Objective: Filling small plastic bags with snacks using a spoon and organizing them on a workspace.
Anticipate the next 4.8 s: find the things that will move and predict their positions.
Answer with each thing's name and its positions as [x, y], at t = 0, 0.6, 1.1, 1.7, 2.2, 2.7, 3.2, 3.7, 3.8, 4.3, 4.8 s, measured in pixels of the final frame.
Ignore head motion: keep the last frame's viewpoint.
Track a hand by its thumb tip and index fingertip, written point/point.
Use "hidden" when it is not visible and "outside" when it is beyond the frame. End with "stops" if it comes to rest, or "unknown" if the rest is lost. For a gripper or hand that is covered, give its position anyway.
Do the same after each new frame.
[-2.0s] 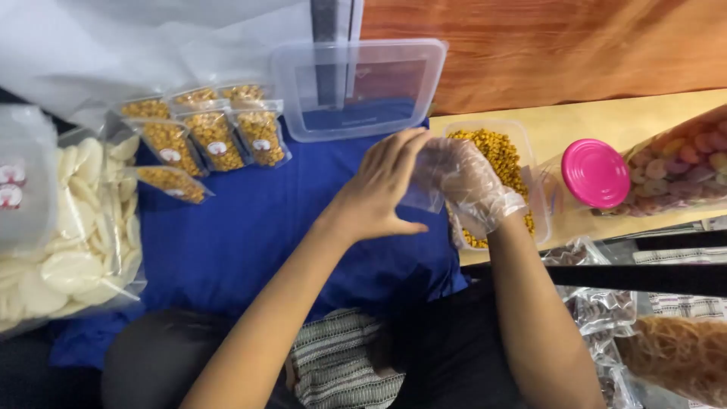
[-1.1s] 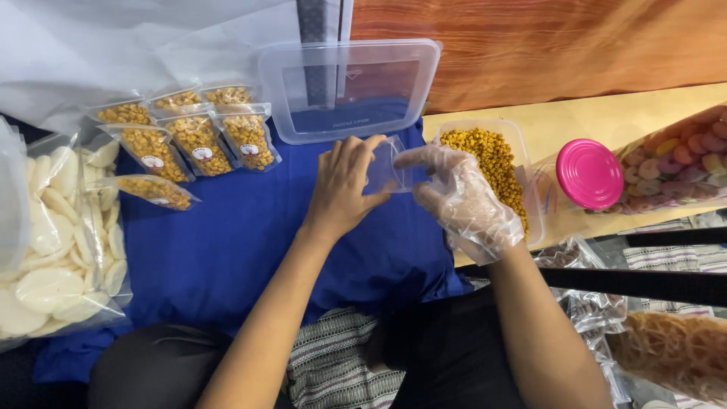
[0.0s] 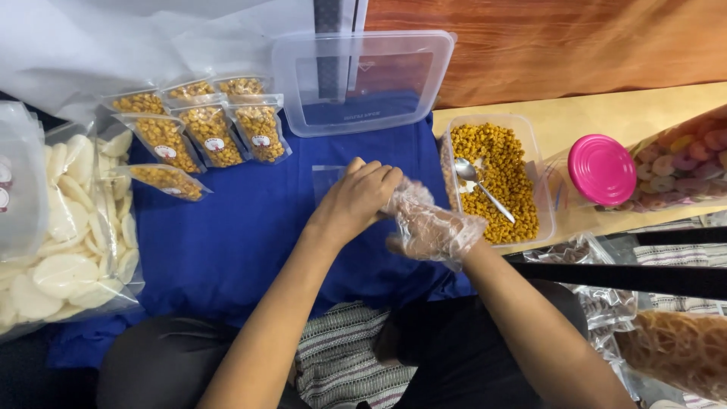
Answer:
small clear zip pouch: [354, 190] [359, 183] [366, 176] [382, 171] [363, 159] [356, 161] [353, 153] [395, 142] [392, 142] [388, 144] [383, 150]
left hand: [381, 208]/[395, 184] [408, 181]/[395, 192] [401, 178]/[399, 183] [398, 183]/[393, 155] [369, 135]/[367, 117] [380, 148]/[364, 116] [373, 160]/[373, 125] [405, 178]/[392, 157] [406, 190]/[405, 168] [394, 170]/[393, 158] [403, 175]/[394, 156]
right hand: [395, 212]/[374, 199] [404, 227]/[382, 211] [387, 217]/[363, 197] [395, 198]/[379, 182] [357, 214]/[371, 169] [360, 211]/[372, 147] [383, 171]/[391, 140] [411, 164]/[413, 151] [409, 164]/[410, 151] [382, 161]/[402, 147] [384, 172]/[391, 154]

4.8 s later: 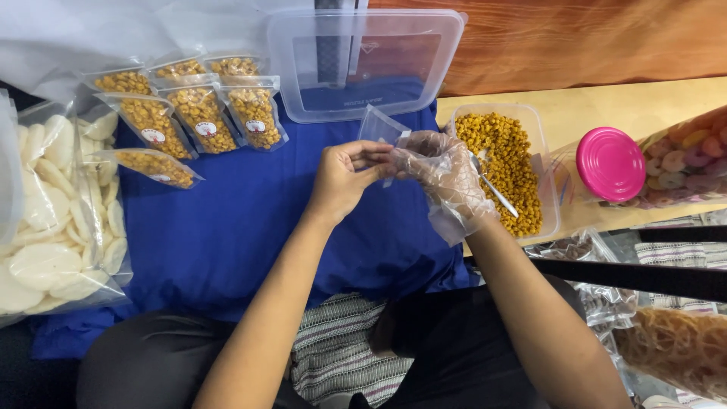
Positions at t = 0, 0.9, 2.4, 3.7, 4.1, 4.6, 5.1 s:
small clear zip pouch: [383, 141] [376, 140] [368, 166] [382, 137] [376, 139] [369, 148] [378, 147]
left hand: [403, 167]/[394, 147] [397, 160]/[395, 149] [408, 188]/[408, 139] [391, 149]/[385, 155] [396, 160]/[383, 160] [393, 169]/[382, 169] [389, 181]/[386, 194]
right hand: [384, 165]/[392, 145] [384, 163]/[385, 144] [407, 156]/[406, 150] [373, 152]/[386, 147] [385, 145]/[383, 142] [385, 154]/[387, 154] [388, 157]/[391, 152]

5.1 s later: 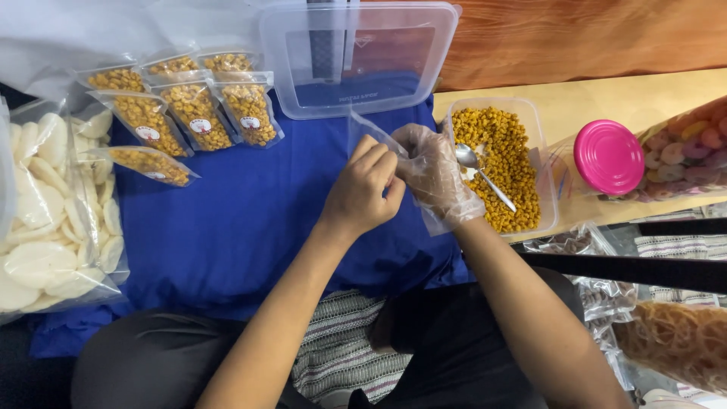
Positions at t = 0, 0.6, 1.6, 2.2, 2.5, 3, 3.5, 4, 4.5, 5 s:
small clear zip pouch: [375, 142] [386, 168] [363, 156] [374, 176] [355, 169] [363, 170] [385, 155] [444, 153] [449, 172] [445, 176]
metal spoon: [484, 175] [484, 175] [484, 175] [484, 175] [484, 175] [484, 175] [484, 175] [506, 168] [517, 164] [518, 171]
left hand: [385, 176]/[382, 189] [399, 201]/[414, 136] [382, 175]/[389, 130] [389, 194]/[396, 171] [392, 195]/[406, 156] [392, 181]/[383, 166] [392, 157]/[398, 137] [469, 187]/[455, 139] [469, 199]/[468, 161] [462, 204]/[464, 163]
right hand: [385, 152]/[387, 147] [386, 169]/[389, 145] [408, 189]/[379, 143] [422, 204]/[394, 169] [382, 206]/[365, 188] [377, 208]/[347, 175] [376, 185]/[354, 162] [477, 164]/[455, 139] [506, 179]/[512, 166] [504, 177]/[512, 166]

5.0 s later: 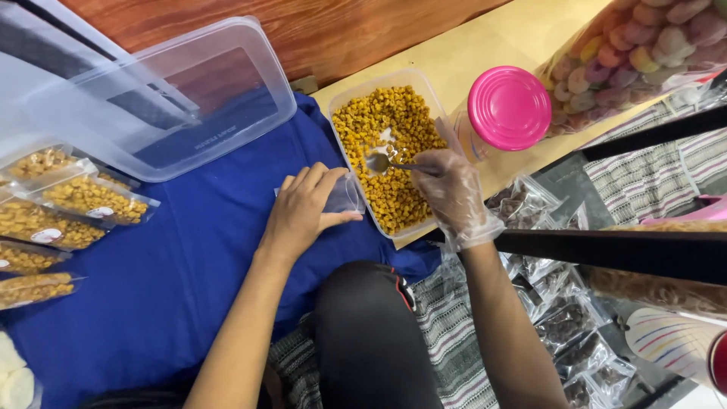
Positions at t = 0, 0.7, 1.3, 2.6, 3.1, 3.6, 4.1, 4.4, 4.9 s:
small clear zip pouch: [329, 197] [330, 195] [335, 193] [353, 167] [337, 173] [335, 172] [343, 167] [351, 163] [346, 160]
metal spoon: [403, 166] [439, 174] [405, 180] [426, 162] [406, 162] [402, 159] [427, 155] [419, 158] [435, 134]
left hand: [358, 219]/[346, 175] [356, 212]/[346, 176] [361, 212]/[352, 176] [378, 186]/[369, 145] [362, 192]/[349, 153] [360, 189]/[347, 152] [368, 185]/[355, 147] [375, 185]/[364, 141] [368, 180]/[352, 141]
right hand: [403, 169]/[408, 153] [449, 172]/[437, 172] [420, 176]/[410, 173] [451, 167]/[441, 158] [431, 178]/[420, 156] [424, 155]/[417, 150] [452, 155]/[443, 147] [445, 154]/[435, 149] [468, 141]/[458, 133]

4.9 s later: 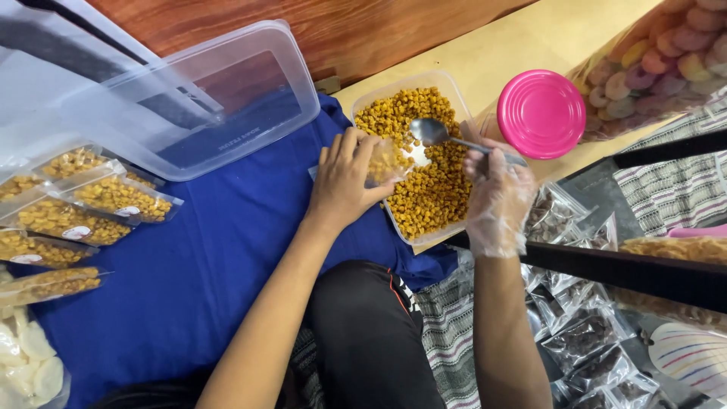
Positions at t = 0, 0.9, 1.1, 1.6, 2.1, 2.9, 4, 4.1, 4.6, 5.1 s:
small clear zip pouch: [370, 166] [368, 164] [367, 165] [367, 164] [368, 162] [383, 158] [375, 163] stops
metal spoon: [463, 142] [421, 150] [420, 152] [417, 156] [453, 151] [457, 152] [466, 140] [452, 144] [421, 162] [430, 159]
left hand: [391, 186]/[378, 147] [386, 183]/[377, 147] [386, 186]/[377, 148] [386, 184]/[378, 148] [389, 184]/[378, 147] [408, 178]/[397, 137] [396, 184]/[383, 140] stops
right hand: [498, 151]/[487, 141] [441, 144]/[433, 142] [438, 145]/[429, 144] [441, 144]/[429, 142] [481, 153]/[473, 144] [482, 152]/[471, 146] [483, 143]/[472, 139] [466, 144]/[457, 141] [445, 156]/[462, 126] [453, 154]/[443, 153]

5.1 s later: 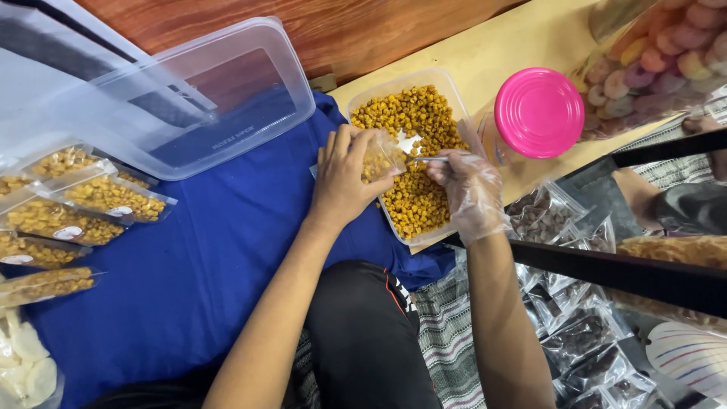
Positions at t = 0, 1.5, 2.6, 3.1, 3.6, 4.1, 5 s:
small clear zip pouch: [368, 159] [366, 155] [362, 157] [370, 151] [382, 150] [382, 151] [363, 153]
metal spoon: [426, 158] [466, 143] [441, 163] [456, 153] [467, 144] [465, 149] [413, 161]
left hand: [389, 180]/[376, 139] [392, 176]/[377, 132] [383, 177]/[374, 138] [396, 174]/[386, 133] [407, 172]/[393, 131] [407, 172]/[396, 132] [389, 169]/[373, 129]
right hand: [449, 152]/[439, 151] [491, 148]/[480, 141] [461, 159]/[451, 155] [483, 152]/[473, 147] [495, 146]/[484, 139] [489, 153]/[478, 145] [429, 156]/[422, 145]

